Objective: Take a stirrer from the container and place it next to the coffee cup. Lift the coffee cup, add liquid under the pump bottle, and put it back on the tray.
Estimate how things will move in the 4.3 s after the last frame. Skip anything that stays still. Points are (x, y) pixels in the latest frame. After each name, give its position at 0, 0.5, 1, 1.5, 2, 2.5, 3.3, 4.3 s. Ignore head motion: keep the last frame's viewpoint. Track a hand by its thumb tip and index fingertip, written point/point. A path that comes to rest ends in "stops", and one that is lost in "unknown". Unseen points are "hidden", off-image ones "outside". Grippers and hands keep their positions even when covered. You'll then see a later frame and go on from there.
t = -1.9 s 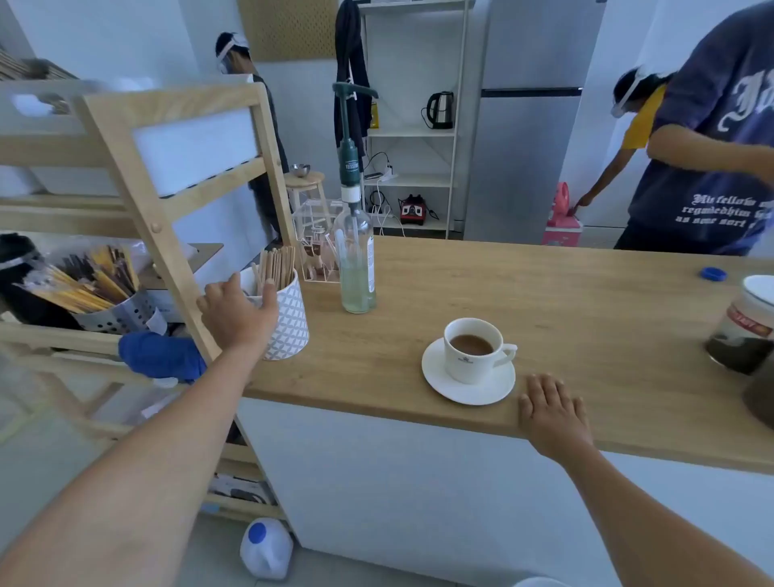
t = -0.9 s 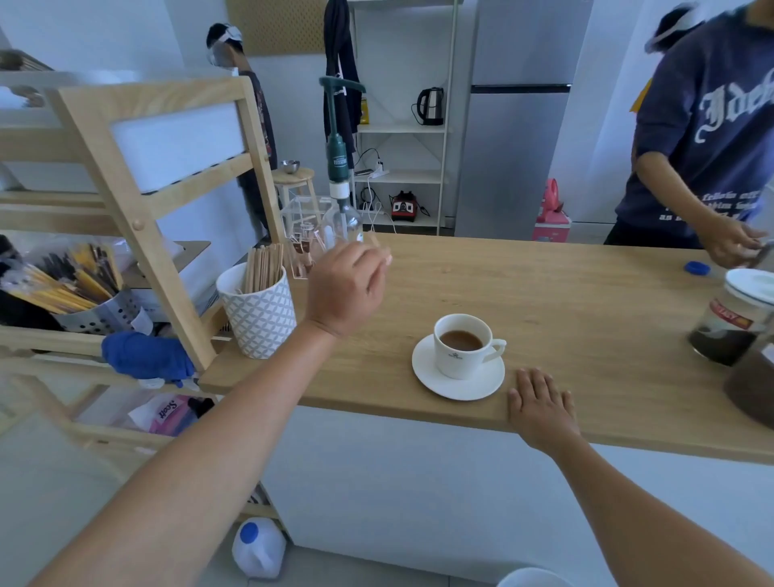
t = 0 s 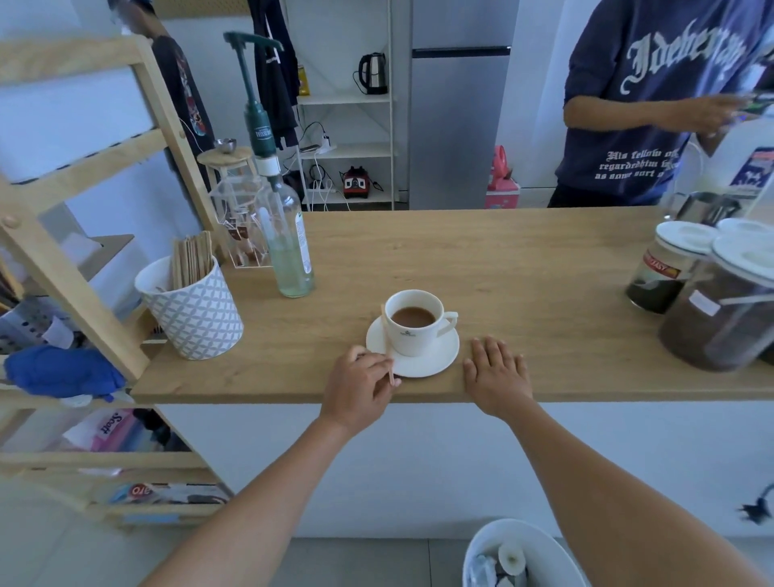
wooden stirrer: (388, 345) (389, 352) (389, 352) (375, 334) (341, 287) (328, 296) stops
white coffee cup: (414, 323) (414, 323) (415, 323) (401, 303) (365, 262) (350, 273) (349, 272) (312, 123)
white saucer: (412, 346) (412, 346) (414, 346) (403, 325) (366, 282) (351, 293) stops
left hand: (398, 376)/(390, 367) (368, 306)/(352, 322) (396, 309)/(382, 333) (377, 292)/(367, 316) (345, 252)/(335, 275) (335, 265)/(327, 286) (307, 243)/(343, 258) (228, 48)/(258, 101)
right hand: (469, 359)/(477, 336) (487, 313)/(477, 319) (438, 312)/(450, 334) (424, 295)/(434, 312) (389, 258)/(398, 274) (373, 269)/(382, 287) (380, 266)/(374, 277) (348, 106)/(336, 127)

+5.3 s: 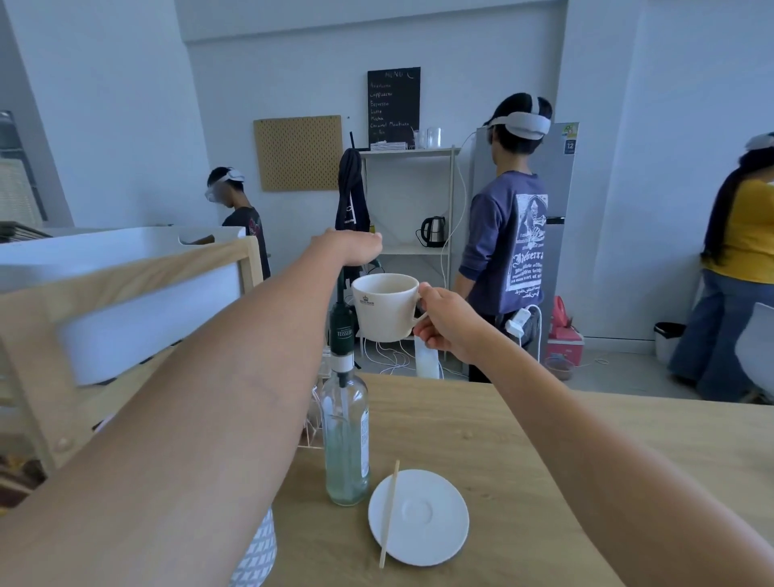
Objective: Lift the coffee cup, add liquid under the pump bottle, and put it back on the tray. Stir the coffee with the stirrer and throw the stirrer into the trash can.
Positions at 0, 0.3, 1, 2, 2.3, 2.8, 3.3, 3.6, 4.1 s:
white coffee cup: (386, 306) (387, 307) (379, 314) (412, 395) (420, 451) (419, 490) stops
left hand: (379, 237)/(350, 234) (372, 243)/(357, 239) (370, 212)/(360, 256) (361, 338)/(391, 381) (373, 391)/(393, 428) (378, 427)/(391, 459) (380, 444)/(387, 489) (348, 521)/(333, 519) (344, 532)/(319, 505)
right hand: (423, 284)/(415, 304) (424, 284)/(418, 309) (418, 290)/(413, 312) (450, 374)/(446, 397) (456, 441)/(459, 460) (453, 488)/(454, 503) (449, 478)/(459, 491) (401, 550)/(387, 522) (381, 544)/(381, 551)

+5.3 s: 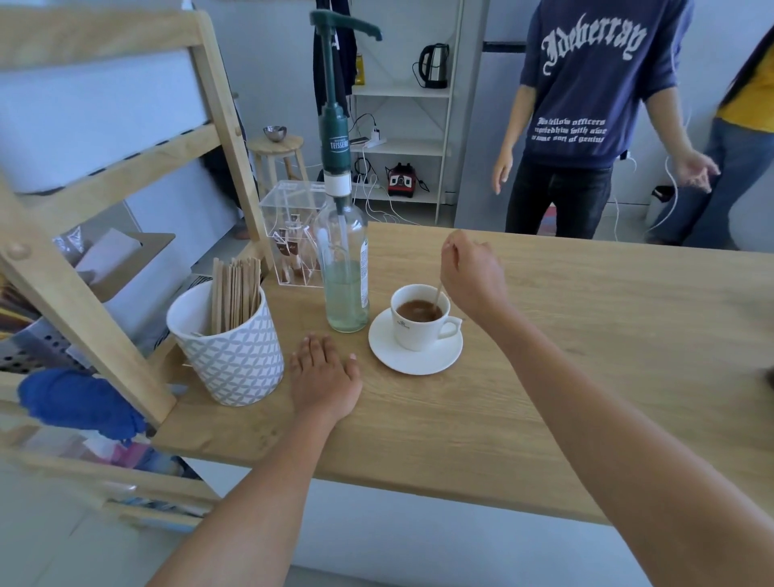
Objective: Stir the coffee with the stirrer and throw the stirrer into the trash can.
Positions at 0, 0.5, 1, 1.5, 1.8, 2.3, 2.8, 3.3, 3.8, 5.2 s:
wooden stirrer: (438, 292) (422, 282) (430, 293) (438, 288) (436, 292) (465, 297) (475, 301) (523, 300) outside hidden
left hand: (347, 352)/(323, 334) (348, 352)/(323, 333) (347, 353)/(323, 333) (348, 353)/(322, 333) (348, 352)/(322, 333) (347, 352)/(321, 332) (347, 346)/(320, 329) (400, 315)/(374, 287) (592, 430)/(570, 380) (650, 564)/(647, 492)
right hand: (455, 243)/(448, 255) (443, 243)/(435, 253) (449, 239)/(441, 257) (458, 239)/(448, 251) (457, 238)/(449, 254) (517, 298)/(507, 291) (516, 311)/(511, 304) (582, 310)/(574, 307) outside outside

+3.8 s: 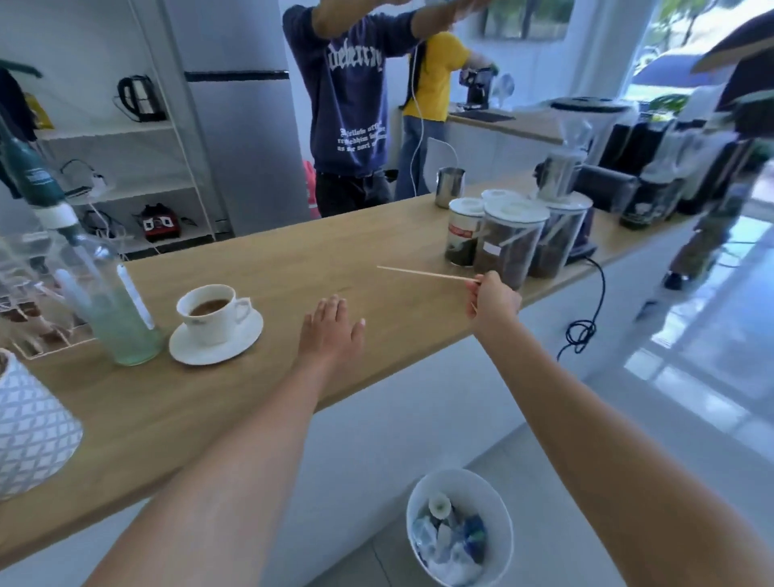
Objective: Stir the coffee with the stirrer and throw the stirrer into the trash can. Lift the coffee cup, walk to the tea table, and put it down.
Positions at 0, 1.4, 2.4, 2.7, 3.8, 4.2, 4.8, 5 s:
white coffee cup: (209, 315) (209, 315) (209, 315) (209, 315) (220, 310) (254, 316) (407, 336) (488, 339)
white saucer: (216, 335) (216, 335) (216, 335) (216, 335) (228, 334) (261, 341) (405, 362) (482, 366)
left hand: (358, 319)/(338, 300) (420, 377)/(406, 341) (193, 333)/(169, 335) (176, 309)/(163, 337) (194, 304)/(193, 329) (228, 310)/(222, 344) (386, 321)/(375, 354) (469, 320)/(454, 352)
right hand: (485, 278)/(475, 278) (517, 440)/(517, 428) (264, 311)/(279, 289) (247, 292)/(259, 297) (244, 304)/(258, 317) (279, 312)/(286, 321) (435, 341)/(436, 354) (519, 351)/(516, 367)

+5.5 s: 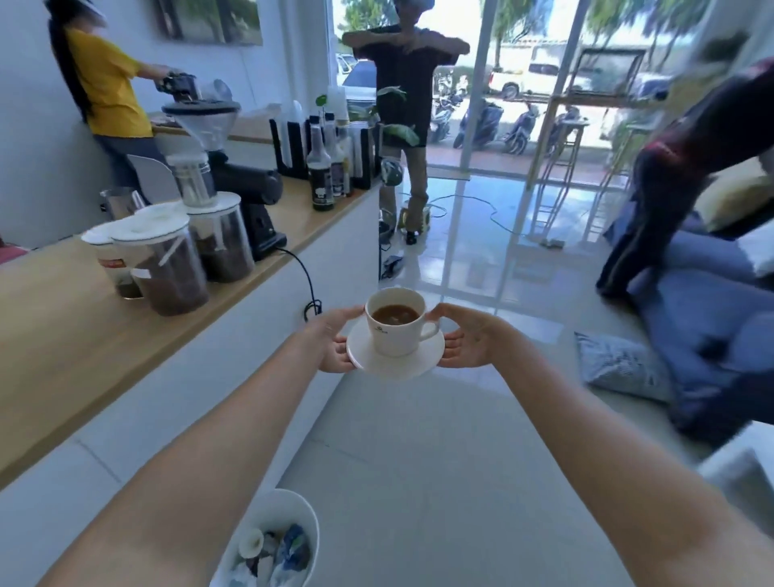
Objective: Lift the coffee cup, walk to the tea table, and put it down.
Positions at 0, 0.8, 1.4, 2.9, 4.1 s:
white coffee cup: (395, 321) (687, 315) outside outside outside
white saucer: (395, 347) (672, 337) outside outside outside
left hand: (376, 310)/(363, 340) (671, 298)/(643, 319) outside outside outside
right hand: (421, 325)/(425, 341) (720, 325)/(710, 346) outside outside outside

